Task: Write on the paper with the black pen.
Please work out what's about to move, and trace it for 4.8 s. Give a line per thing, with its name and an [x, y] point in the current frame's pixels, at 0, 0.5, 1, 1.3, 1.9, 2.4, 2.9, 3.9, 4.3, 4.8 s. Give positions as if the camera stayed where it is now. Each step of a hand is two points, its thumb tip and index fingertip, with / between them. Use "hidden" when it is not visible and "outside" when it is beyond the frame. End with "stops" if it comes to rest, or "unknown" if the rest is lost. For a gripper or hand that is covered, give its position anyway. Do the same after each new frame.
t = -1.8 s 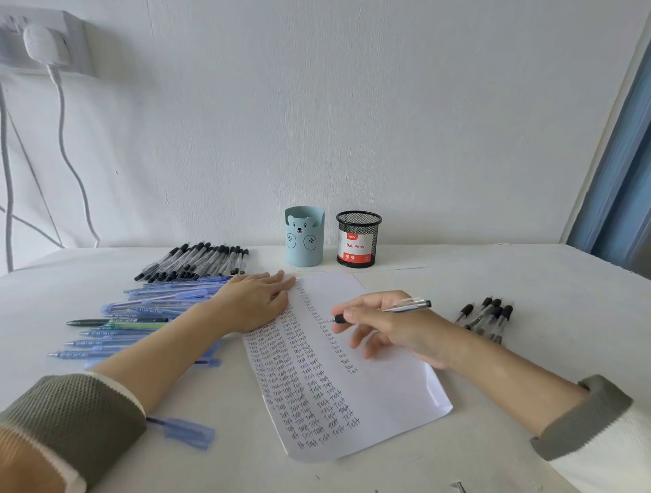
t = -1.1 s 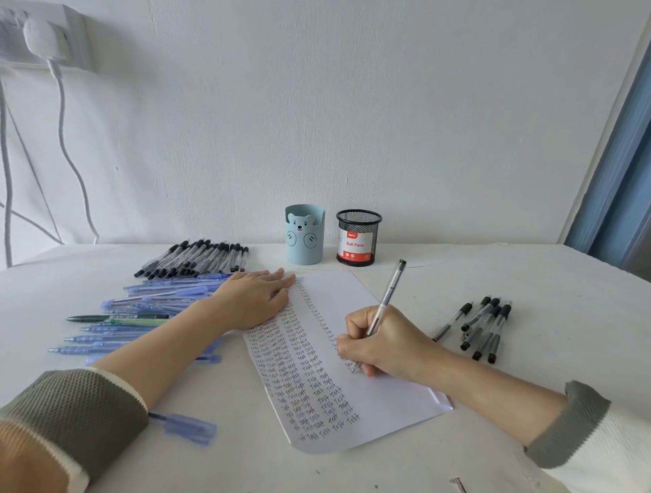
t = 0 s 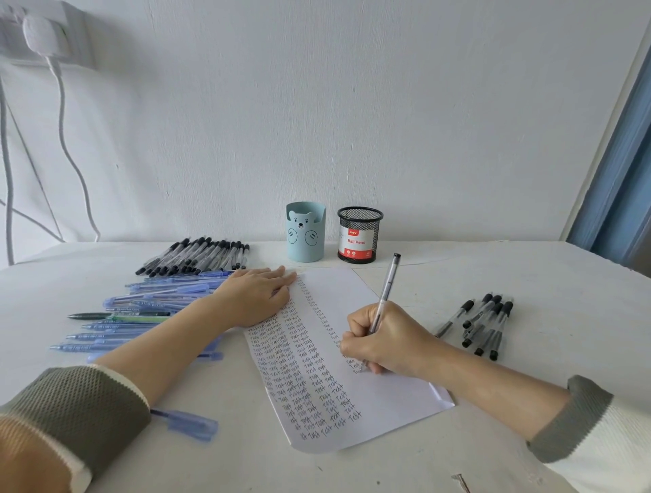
black pen: [382, 306] [383, 305] [389, 279] [358, 282] [339, 330] [341, 330] [218, 232] hidden hidden hidden
black pen: [454, 319] [454, 319] hidden hidden hidden [441, 317] [419, 285] [409, 284] [392, 308] [378, 302]
white paper sheet with writing: [344, 357] [344, 357] [344, 357] [344, 357] [344, 357] [344, 357] [344, 357] [344, 345] [333, 339] [332, 339]
left hand: [289, 286]/[297, 269] [288, 287]/[297, 269] [289, 287]/[297, 269] [288, 286]/[297, 268] [288, 286]/[297, 269] [332, 347]/[345, 314] [224, 232]/[220, 227] [315, 299]/[305, 276] [307, 295]/[295, 272] [305, 293]/[295, 271]
right hand: [342, 342]/[373, 345] [345, 342]/[374, 342] [380, 254]/[364, 263] [355, 282]/[339, 256] [348, 317]/[325, 293] [444, 319]/[410, 317] [396, 277]/[390, 273] [386, 254]/[351, 276] [327, 329]/[359, 332] [333, 327]/[360, 340]

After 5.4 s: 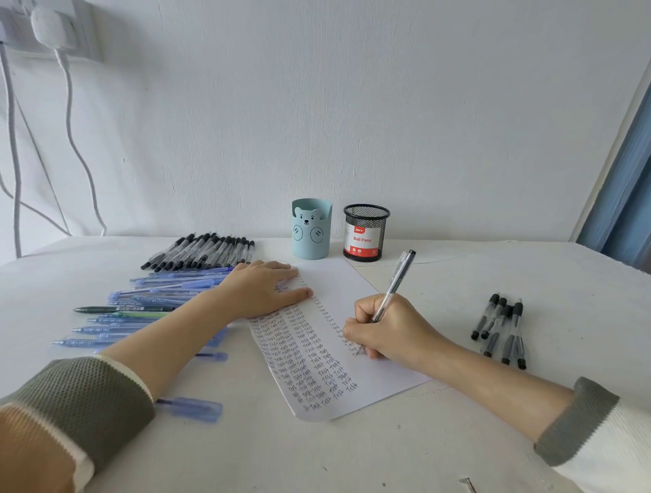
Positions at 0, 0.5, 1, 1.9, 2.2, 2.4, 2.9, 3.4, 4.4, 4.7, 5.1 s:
black pen: [387, 300] [387, 299] [387, 299] [349, 287] [341, 315] [343, 324] [349, 321] [327, 278] hidden hidden hidden
black pen: hidden hidden hidden hidden hidden hidden hidden hidden hidden [414, 261] [439, 244]
black pen: hidden hidden hidden hidden hidden hidden hidden hidden [453, 310] [472, 308] [472, 308]
left hand: [309, 291]/[299, 269] [309, 290]/[299, 268] [308, 291]/[299, 269] [308, 290]/[299, 270] [311, 292]/[299, 270] [311, 292]/[300, 270] [345, 319]/[348, 303] [317, 283]/[319, 281] [277, 245]/[268, 251] [292, 270]/[288, 269] [295, 276]/[289, 271]
right hand: [346, 326]/[375, 336] [346, 325]/[375, 338] [348, 322]/[373, 335] [343, 289]/[332, 263] [335, 320]/[322, 306] [337, 320]/[317, 295] [438, 293]/[416, 296] [426, 284]/[407, 289] [432, 294]/[387, 285] [412, 264]/[405, 262] [463, 195]/[453, 250]

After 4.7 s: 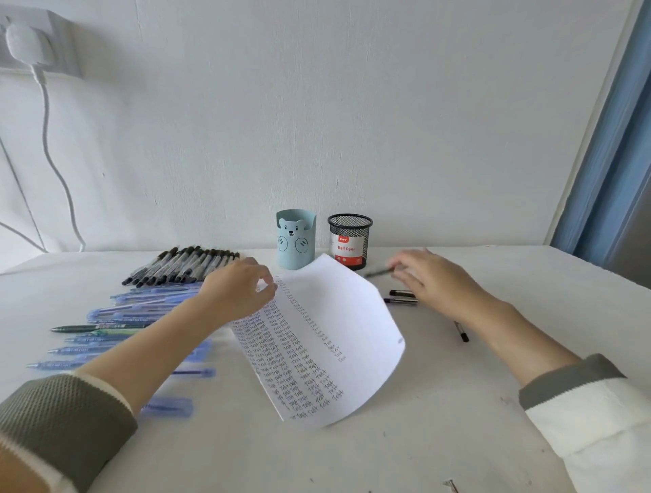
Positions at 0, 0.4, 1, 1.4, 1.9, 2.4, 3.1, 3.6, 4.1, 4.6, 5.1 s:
black pen: [397, 268] [418, 252] [366, 308] [370, 308] [370, 309] [373, 307] [372, 306] [368, 290] [333, 311] [321, 330] [321, 329]
left hand: [277, 281]/[274, 281] [280, 287]/[275, 282] [280, 287]/[274, 282] [279, 288]/[273, 283] [279, 288]/[272, 283] [279, 288]/[272, 282] [278, 289]/[272, 283] [279, 288]/[273, 283] [279, 288]/[272, 283] [280, 288]/[275, 283] [322, 335]/[327, 326]
right hand: [395, 272]/[388, 270] [439, 205]/[432, 258] [329, 305]/[320, 318] [329, 339]/[358, 340] [331, 342]/[358, 343] [336, 342]/[363, 341] [337, 344]/[364, 341] [347, 267]/[337, 272] [329, 314]/[307, 302] [316, 324]/[305, 313] [422, 299]/[409, 289]

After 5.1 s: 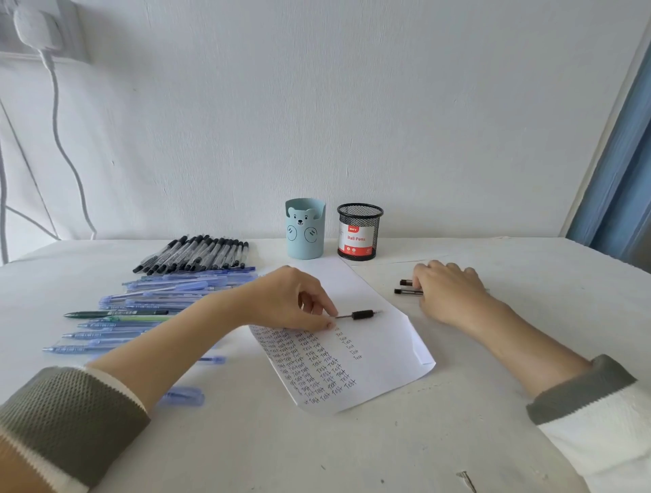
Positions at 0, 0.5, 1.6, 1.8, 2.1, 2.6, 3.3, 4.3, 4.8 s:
black pen: [331, 318] [203, 237] hidden hidden hidden hidden hidden hidden hidden
black pen: [437, 293] [413, 278] [389, 281] [405, 304] [391, 303] [391, 303] [392, 301] [383, 281] [363, 295]
left hand: [332, 325]/[337, 315] [206, 234]/[201, 239] [292, 275]/[287, 270] [292, 276]/[287, 270] [292, 275]/[287, 269] [292, 276]/[287, 270] [292, 276]/[287, 271] [291, 276]/[287, 270] [292, 282]/[291, 265]
right hand: [434, 289]/[420, 280] [403, 272]/[395, 263] [361, 273]/[336, 281] [341, 319]/[353, 327] [349, 329]/[379, 337] [349, 333]/[379, 340] [354, 332]/[384, 335] [363, 262]/[353, 261] [346, 300]/[339, 287]

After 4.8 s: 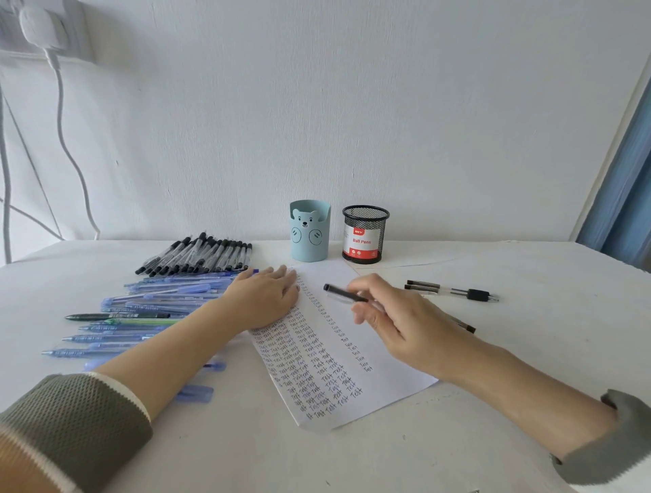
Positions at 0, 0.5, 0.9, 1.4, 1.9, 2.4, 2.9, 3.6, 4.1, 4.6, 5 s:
black pen: [371, 303] [341, 341] [344, 339] [221, 237] hidden hidden hidden hidden hidden hidden hidden
black pen: [434, 309] [434, 309] [425, 302] [380, 263] [429, 277] [420, 297] [408, 308] [396, 310] [394, 310] [395, 308] [402, 302]
left hand: [296, 285]/[295, 267] [297, 284]/[299, 271] [355, 349]/[358, 328] [228, 234]/[231, 230] [216, 231]/[222, 230] [305, 278]/[304, 269] [302, 281]/[302, 273] stops
right hand: [352, 306]/[345, 292] [338, 325]/[319, 314] [430, 298]/[427, 288] [387, 269]/[388, 252] [441, 208]/[395, 221] [398, 257]/[365, 260] [347, 330]/[366, 331] [356, 342]/[393, 337] [358, 342]/[394, 336] [361, 341]/[396, 333] [362, 323]/[394, 335]

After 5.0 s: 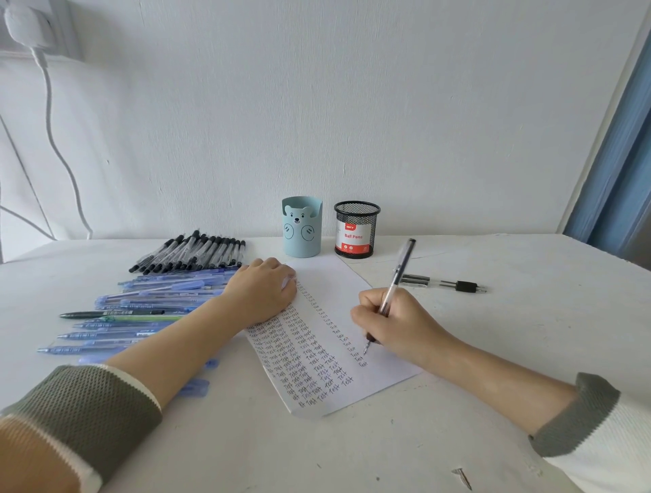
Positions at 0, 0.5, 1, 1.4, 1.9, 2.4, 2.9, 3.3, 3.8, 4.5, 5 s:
black pen: [391, 294] [363, 280] [337, 325] [344, 331] [298, 259] [182, 243] hidden hidden hidden hidden hidden
black pen: [440, 285] [440, 285] [440, 285] [440, 283] [439, 282] [401, 285] [405, 272] [395, 304] stops
left hand: [294, 277]/[294, 269] [293, 277]/[295, 269] [294, 278]/[294, 269] [335, 292]/[327, 289] [301, 267]/[309, 258] [187, 236]/[190, 248] [263, 238]/[265, 241] [283, 271]/[284, 269] stops
right hand: [353, 315]/[383, 325] [351, 280]/[341, 278] [337, 326]/[313, 315] [393, 277]/[379, 265] [422, 278]/[413, 270] [349, 302]/[373, 275] [383, 237]/[349, 249] [339, 332]/[379, 347] [354, 336]/[383, 342] [358, 337]/[388, 340] [359, 335]/[390, 339]

